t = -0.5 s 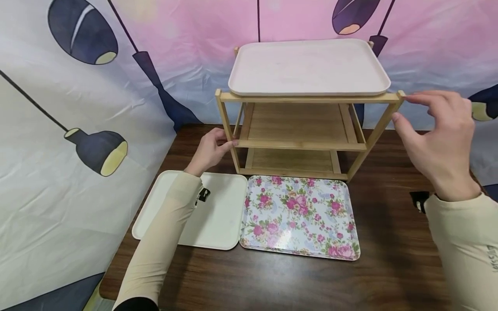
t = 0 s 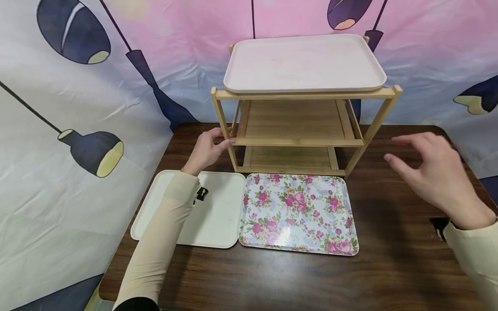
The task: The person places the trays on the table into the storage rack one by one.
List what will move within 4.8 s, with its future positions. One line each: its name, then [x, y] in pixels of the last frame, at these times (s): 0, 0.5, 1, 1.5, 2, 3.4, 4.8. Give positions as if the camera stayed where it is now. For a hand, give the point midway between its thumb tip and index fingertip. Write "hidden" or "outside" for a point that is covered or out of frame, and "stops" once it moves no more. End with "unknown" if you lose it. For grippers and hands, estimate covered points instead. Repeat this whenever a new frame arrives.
floral patterned tray: [297, 213] [297, 213] [297, 213] [298, 212] [298, 212] [300, 211] [316, 198]
right hand: [387, 148] [350, 195] [347, 213] [343, 224] [344, 222] [348, 219] [380, 207]

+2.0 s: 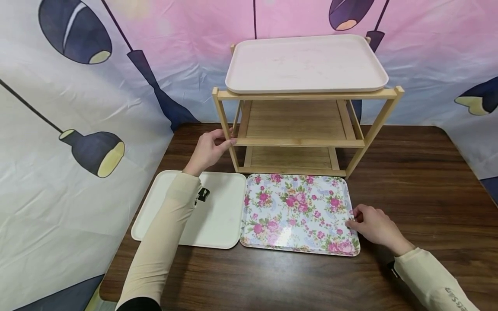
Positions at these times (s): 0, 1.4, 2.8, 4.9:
floral patterned tray: [299, 213] [301, 212] [317, 198] [297, 136]
right hand: [345, 223] [349, 220] [382, 208] [357, 150]

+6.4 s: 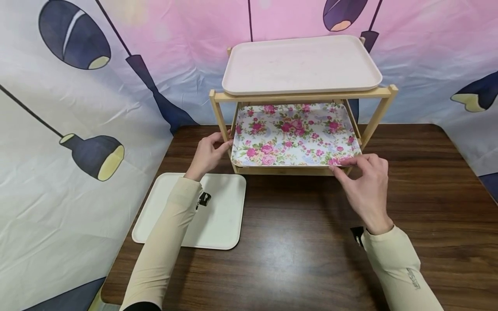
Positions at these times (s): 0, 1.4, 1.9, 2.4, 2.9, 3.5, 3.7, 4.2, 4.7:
floral patterned tray: [296, 132] [293, 114] stops
left hand: [225, 139] [227, 138] [227, 138] [224, 140] [174, 170] [137, 205] [135, 209] stops
right hand: [332, 167] [324, 138] [327, 138] [368, 131] [360, 133] stops

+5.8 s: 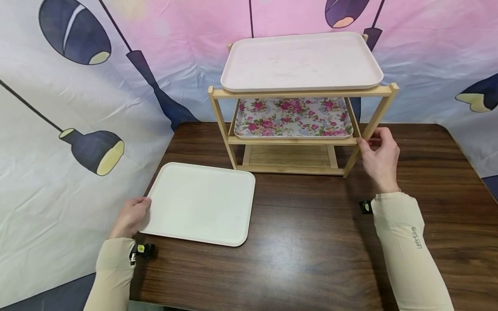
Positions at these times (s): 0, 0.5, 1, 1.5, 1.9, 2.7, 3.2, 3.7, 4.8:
cream white tray: [200, 202] [220, 205] [251, 209] [278, 207] [289, 194] [294, 176] [293, 167] [293, 167] hidden
left hand: [142, 199] [164, 203] [193, 206] [217, 204] [232, 195] [240, 178] [239, 172] [251, 186] unknown

